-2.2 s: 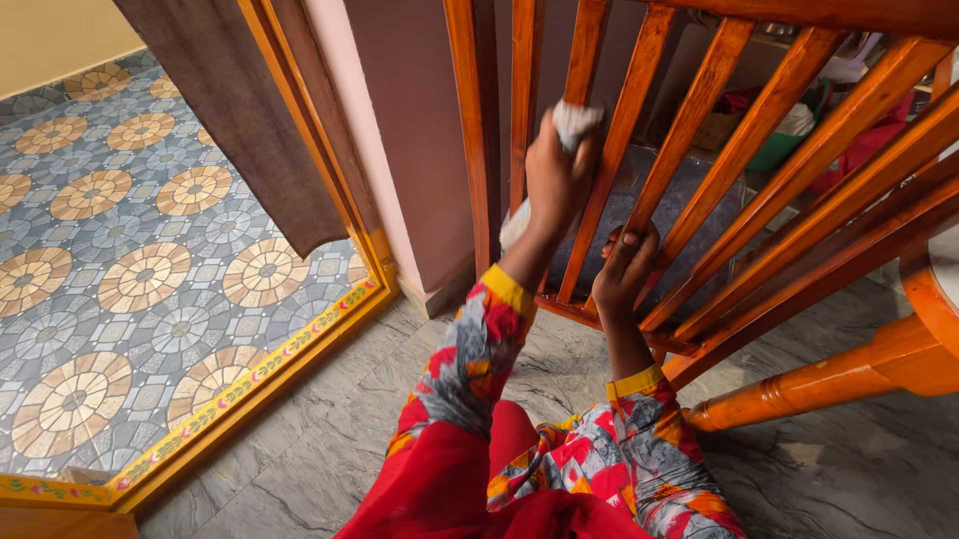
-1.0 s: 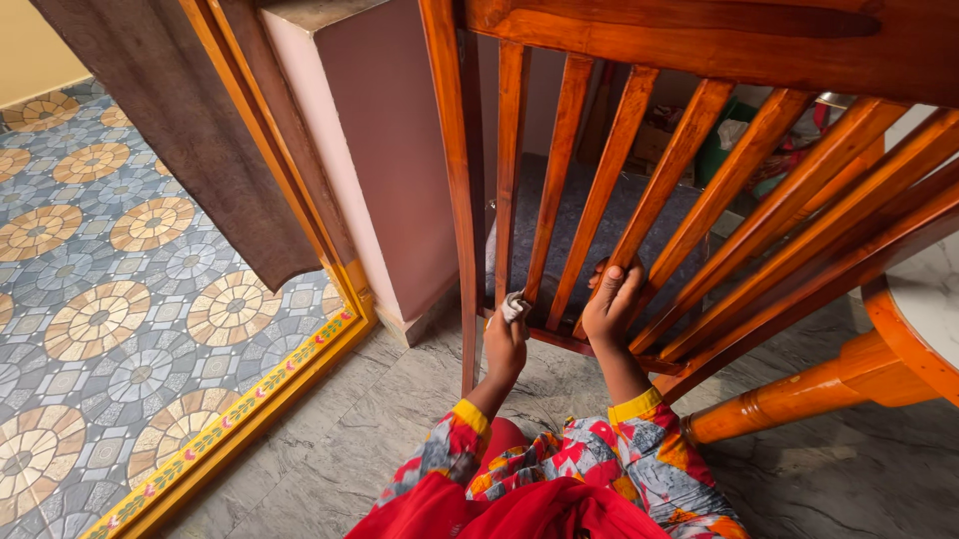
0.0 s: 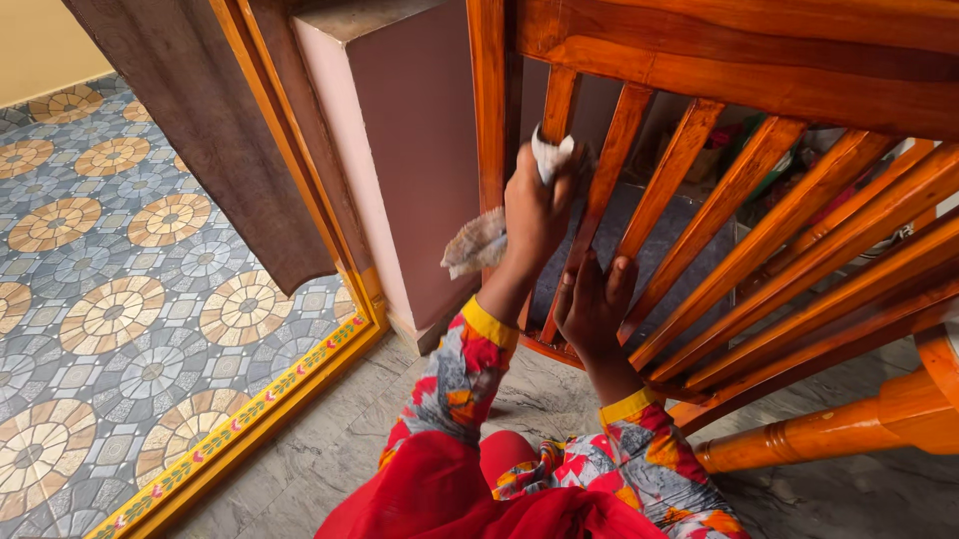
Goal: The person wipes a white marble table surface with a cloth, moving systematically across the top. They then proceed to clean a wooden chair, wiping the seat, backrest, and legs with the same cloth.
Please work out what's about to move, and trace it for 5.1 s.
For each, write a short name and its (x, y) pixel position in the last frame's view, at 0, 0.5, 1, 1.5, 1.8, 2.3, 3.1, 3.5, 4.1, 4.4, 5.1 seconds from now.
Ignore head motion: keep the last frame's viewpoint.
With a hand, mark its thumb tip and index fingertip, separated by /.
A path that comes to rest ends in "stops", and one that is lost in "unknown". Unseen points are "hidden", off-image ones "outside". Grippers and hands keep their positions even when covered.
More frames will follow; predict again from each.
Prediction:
white cleaning cloth: (548, 157) (528, 280) (525, 297) (560, 118) (540, 218) (522, 314) (464, 210) (499, 175) (493, 281) (491, 308) (498, 162)
left hand: (569, 160)/(552, 148) (543, 279)/(529, 270) (543, 294)/(528, 289) (582, 123)/(559, 110) (558, 218)/(542, 213) (536, 316)/(525, 306) (505, 236)/(476, 206) (526, 176)/(503, 165) (511, 283)/(488, 261) (511, 311)/(487, 300) (531, 163)/(488, 144)

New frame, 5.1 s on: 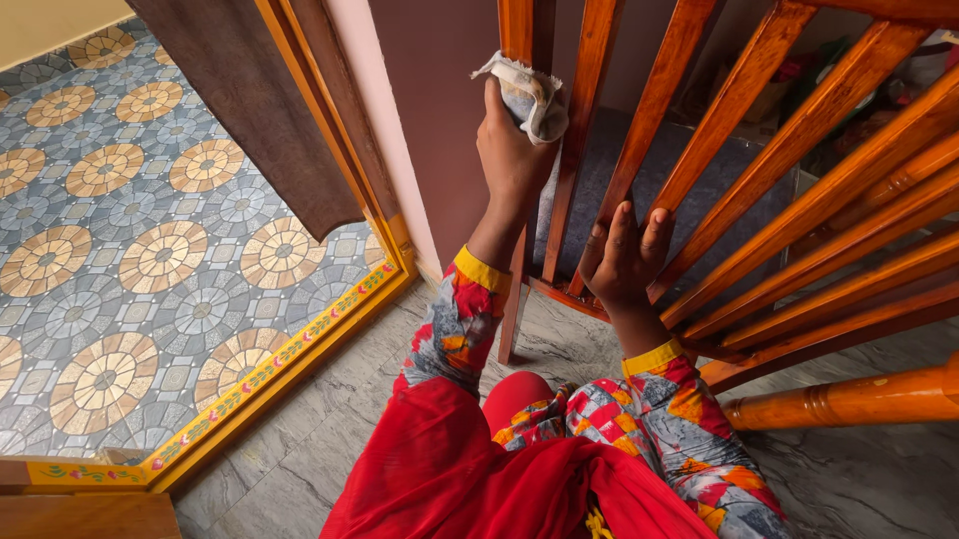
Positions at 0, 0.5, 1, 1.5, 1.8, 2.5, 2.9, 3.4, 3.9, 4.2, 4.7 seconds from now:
white cleaning cloth: (526, 97) (522, 219) (515, 264) (511, 271) (505, 279) (548, 295) (592, 326) (598, 327) (619, 321) (650, 334) (679, 341)
left hand: (564, 98)/(516, 76) (548, 220)/(510, 191) (534, 255)/(509, 234) (535, 263)/(517, 240) (526, 291)/(515, 266) (556, 310)/(561, 286) (580, 347)/(588, 317) (592, 352)/(592, 322) (607, 345)/(610, 310) (637, 351)/(642, 316) (660, 358)/(670, 325)
right hand: (600, 229)/(628, 204) (598, 232)/(627, 205) (600, 230)/(627, 203) (598, 230)/(624, 203) (598, 230)/(622, 203) (592, 263)/(606, 238) (682, 353)/(707, 349) (726, 354)/(773, 355) (732, 365)/(786, 364) stops

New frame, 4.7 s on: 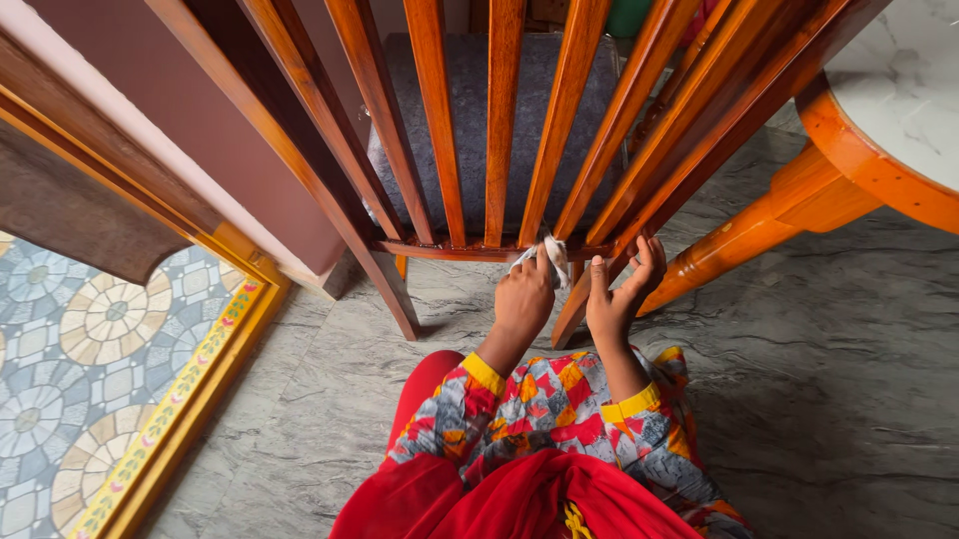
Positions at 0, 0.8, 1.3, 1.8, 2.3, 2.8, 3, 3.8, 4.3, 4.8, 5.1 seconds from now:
white cleaning cloth: (550, 256) (586, 260) (601, 263) (561, 329) (569, 331) (605, 273) (614, 262) (449, 262) (400, 256) (473, 276) (552, 282)
left hand: (538, 279)/(537, 243) (594, 296)/(574, 254) (591, 298)/(599, 251) (554, 306)/(558, 267) (521, 296)/(523, 278) (392, 256)/(375, 244) (385, 259)/(329, 241) (387, 261)/(366, 242) stops
right hand: (596, 259)/(640, 237) (621, 257)/(643, 239) (626, 263)/(639, 255) (565, 305)/(563, 291) (608, 298)/(600, 291) (571, 297)/(574, 281) (572, 288)/(565, 276) (414, 271)/(407, 248) (398, 277)/(379, 259) (471, 294)/(461, 281) (550, 290)/(536, 274)

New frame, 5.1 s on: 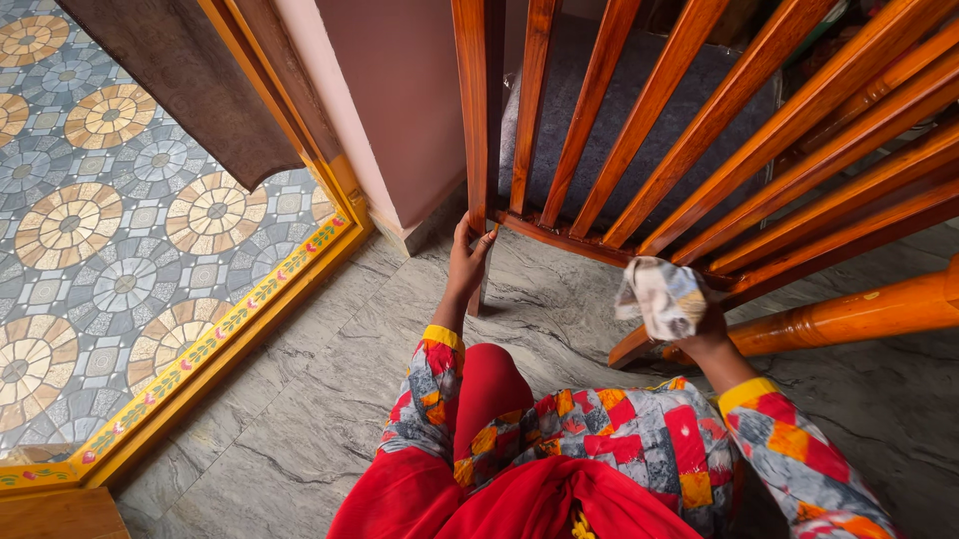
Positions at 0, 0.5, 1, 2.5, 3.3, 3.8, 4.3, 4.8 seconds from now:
white cleaning cloth: (661, 296) (575, 264) (519, 240) (592, 273) (612, 272) (736, 317) (828, 231) (754, 267)
left hand: (494, 232)/(477, 209) (492, 233)/(475, 209) (491, 234)/(475, 209) (490, 240)/(472, 214) (485, 244)/(470, 215) (549, 268)/(542, 246) (680, 271)/(688, 253) (673, 273)/(684, 246)
right hand: (657, 303)/(644, 284) (571, 259)/(553, 253) (532, 213)/(499, 211) (574, 268)/(563, 255) (624, 252)/(604, 244) (712, 299)/(720, 279) (856, 204)/(890, 193) (769, 247)/(777, 245)

